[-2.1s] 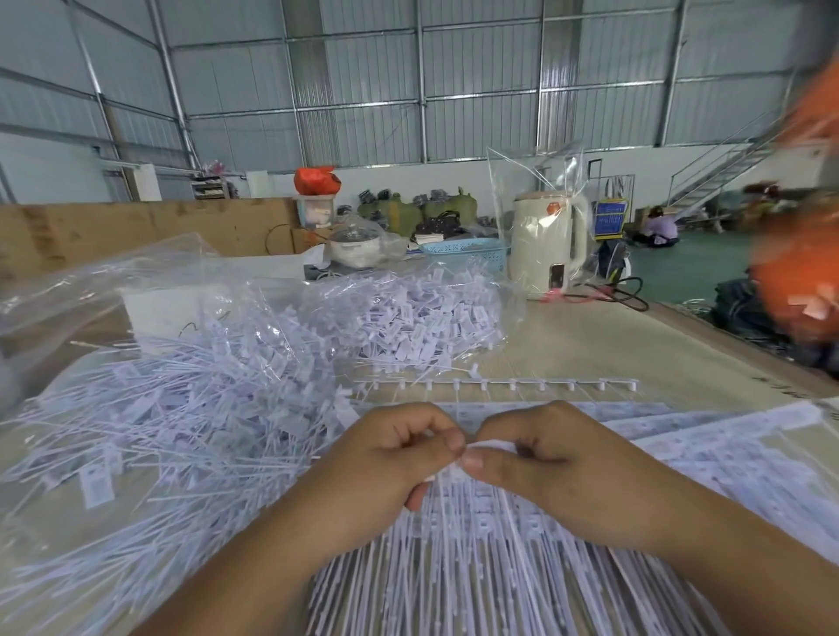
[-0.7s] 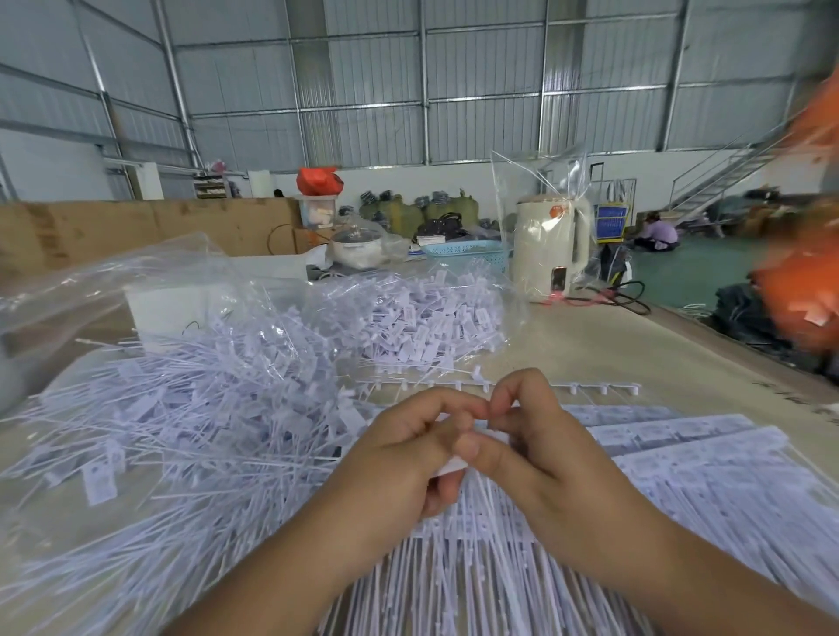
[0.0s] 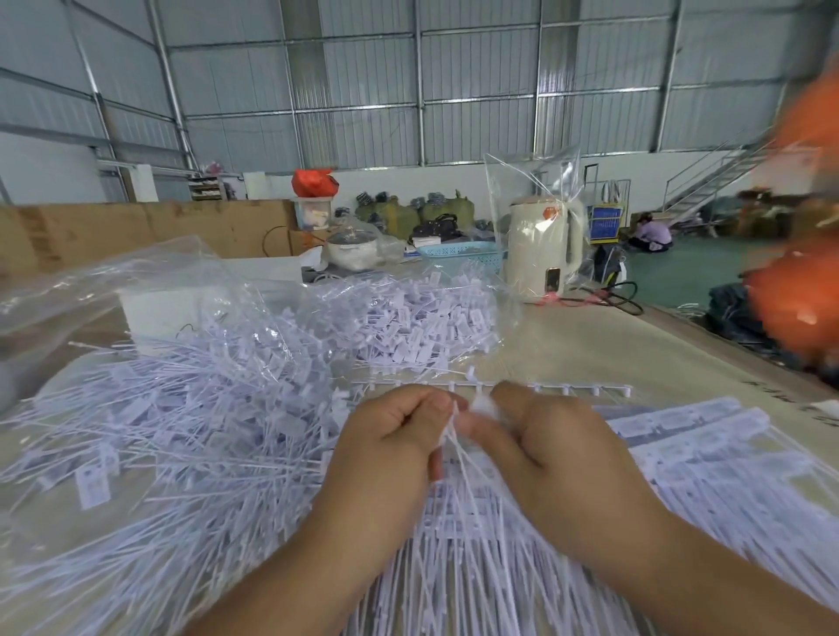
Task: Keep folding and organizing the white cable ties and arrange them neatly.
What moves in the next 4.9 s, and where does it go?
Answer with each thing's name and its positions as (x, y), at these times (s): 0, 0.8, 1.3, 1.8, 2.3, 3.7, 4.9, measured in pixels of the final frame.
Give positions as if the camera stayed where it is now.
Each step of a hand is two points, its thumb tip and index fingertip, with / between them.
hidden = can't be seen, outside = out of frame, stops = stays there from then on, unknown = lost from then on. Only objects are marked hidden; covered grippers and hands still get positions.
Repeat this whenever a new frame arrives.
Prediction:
bunch of white tag cable ties: (464, 452) (459, 471) (468, 447) (455, 435) (469, 466) (468, 467) (415, 432)
left hand: (443, 394)/(476, 409) (446, 425)/(456, 449) (442, 399)/(463, 427) (413, 400)/(430, 415) (481, 417)/(475, 454) (456, 430)/(478, 438) (405, 397)/(412, 400)
right hand: (452, 417)/(517, 449) (465, 461)/(460, 370) (465, 443)/(530, 455) (471, 444)/(462, 421) (434, 484)/(430, 370) (462, 474)/(459, 415) (508, 402)/(516, 402)

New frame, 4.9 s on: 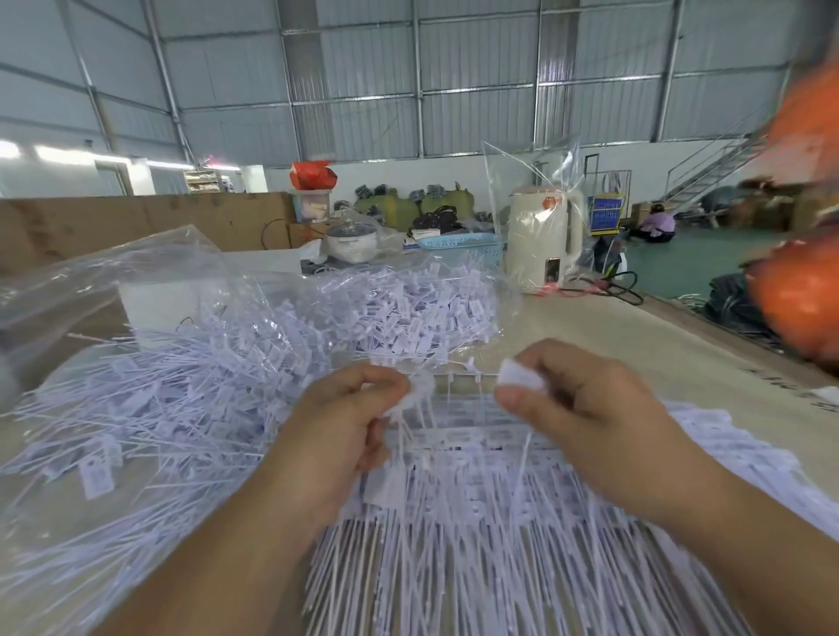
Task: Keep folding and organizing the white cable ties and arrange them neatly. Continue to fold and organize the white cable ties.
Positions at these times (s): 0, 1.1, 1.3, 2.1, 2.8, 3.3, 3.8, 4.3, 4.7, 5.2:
bunch of white tag cable ties: (413, 420) (448, 430) (453, 432) (453, 454) (465, 450) (432, 441) (431, 439) (433, 435) (435, 443) (430, 416)
left hand: (403, 386)/(410, 388) (444, 388)/(441, 383) (454, 396)/(449, 386) (473, 411)/(455, 373) (469, 376)/(499, 410) (490, 432)/(485, 414) (441, 397)/(442, 381) (457, 390)/(448, 375) (487, 426)/(466, 389) (421, 369)/(408, 344)
right hand: (505, 388)/(514, 389) (468, 418)/(521, 445) (491, 359)/(536, 411) (443, 436)/(422, 430) (450, 416)/(428, 397) (424, 457)/(434, 349) (463, 436)/(516, 462) (459, 440)/(445, 382) (442, 467)/(432, 354) (464, 391)/(486, 424)

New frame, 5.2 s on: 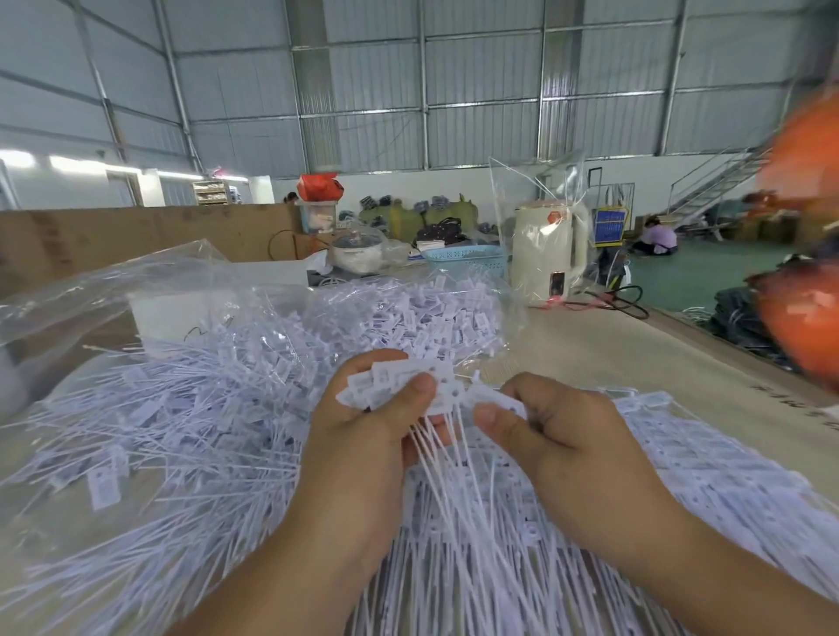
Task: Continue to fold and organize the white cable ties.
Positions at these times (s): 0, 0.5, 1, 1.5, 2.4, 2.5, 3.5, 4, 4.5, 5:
bunch of white tag cable ties: (439, 433) (427, 458) (434, 455) (441, 452) (445, 468) (432, 456) (370, 430) (397, 439) hidden hidden
strip of white tag cable ties: hidden hidden hidden hidden hidden hidden (532, 425) (532, 425) (477, 436) (475, 425)
left hand: (430, 385)/(418, 360) (450, 412)/(444, 393) (460, 424)/(450, 404) (452, 399)/(448, 388) (469, 417)/(480, 404) (440, 389)/(446, 377) (390, 379)/(395, 407) (397, 428)/(364, 356) (390, 414)/(389, 387) (368, 401)/(399, 406)
right hand: (473, 408)/(495, 441) (434, 467)/(434, 391) (464, 442)/(476, 483) (516, 359)/(515, 427) (456, 435)/(452, 400) (432, 443)/(445, 392) (440, 473)/(423, 480) (472, 453)/(454, 400) (480, 434)/(475, 410) (513, 438)/(536, 440)

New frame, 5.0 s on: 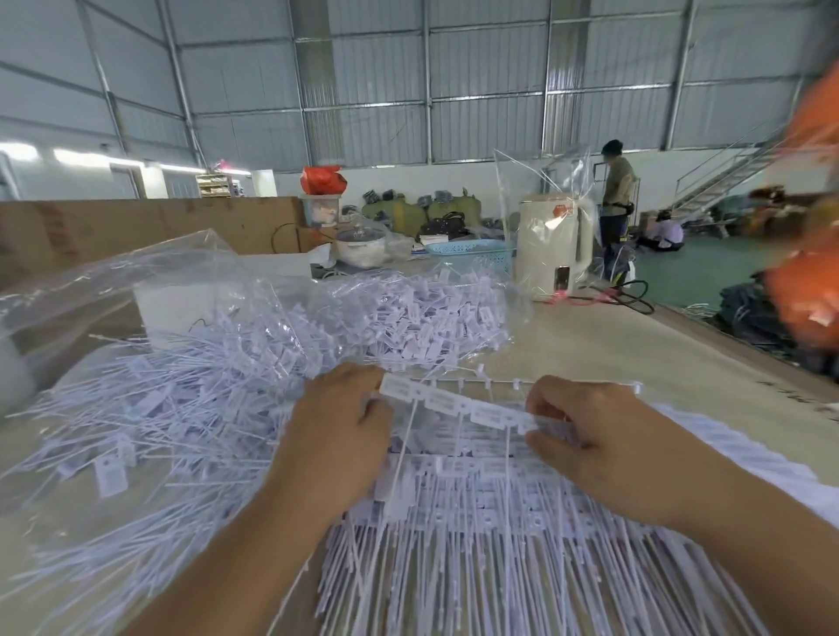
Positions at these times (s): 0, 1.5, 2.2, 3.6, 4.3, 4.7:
strip of white tag cable ties: (485, 416) (527, 461) (510, 419) (493, 433) (493, 450) (499, 453)
left hand: (375, 393)/(406, 397) (477, 426)/(478, 466) (417, 379)/(442, 397) (474, 399)/(474, 429) (484, 404)/(499, 439) (513, 447)/(507, 442)
right hand: (520, 430)/(544, 432) (473, 466)/(487, 482) (490, 390)/(486, 427) (469, 432)/(500, 464) (464, 457)/(450, 384) (468, 463)/(452, 423)

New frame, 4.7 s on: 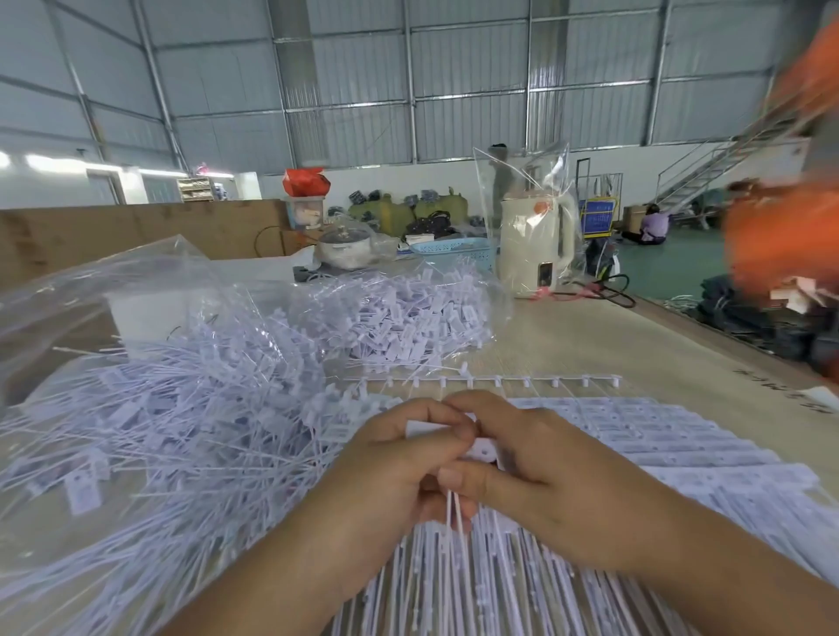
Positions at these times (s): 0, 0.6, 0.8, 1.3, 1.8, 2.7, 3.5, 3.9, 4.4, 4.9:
strip of white tag cable ties: (461, 456) (462, 444) (453, 430) (405, 437) (448, 459) (447, 439) (439, 440) (450, 453) (438, 457) (435, 446)
left hand: (485, 447)/(480, 443) (484, 418)/(471, 438) (460, 402)/(470, 408) (394, 368)/(415, 378) (472, 402)/(482, 431) (456, 412)/(440, 426) (441, 391)/(448, 412) (477, 426)/(475, 434) (472, 428)/(462, 428) (451, 406)/(453, 400)
right hand: (439, 466)/(425, 426) (464, 441)/(517, 471) (458, 414)/(496, 446) (509, 360)/(543, 417) (440, 456)/(438, 363) (446, 437)/(508, 460) (447, 441)/(440, 386) (436, 475)/(423, 399) (438, 461)/(478, 478) (453, 449)/(512, 461)

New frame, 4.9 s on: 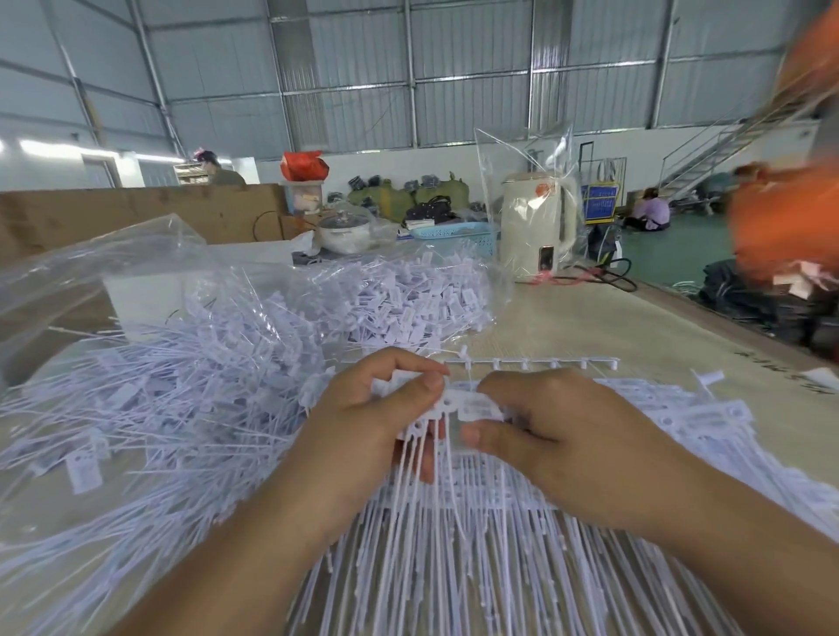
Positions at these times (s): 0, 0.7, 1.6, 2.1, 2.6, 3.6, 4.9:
strip of white tag cable ties: (435, 422) (439, 422) (434, 418) (408, 398) (413, 399) (390, 442) (410, 430)
left hand: (452, 382)/(453, 377) (453, 373)/(459, 371) (492, 408)/(477, 373) (417, 345)/(398, 305) (391, 332)/(379, 320) (387, 384)/(375, 385) (411, 392)/(397, 378)
right hand: (453, 425)/(513, 438) (432, 444)/(427, 380) (440, 431)/(437, 363) (452, 397)/(531, 420) (429, 388)/(518, 422) (419, 420)/(490, 427) (428, 446)/(455, 440)

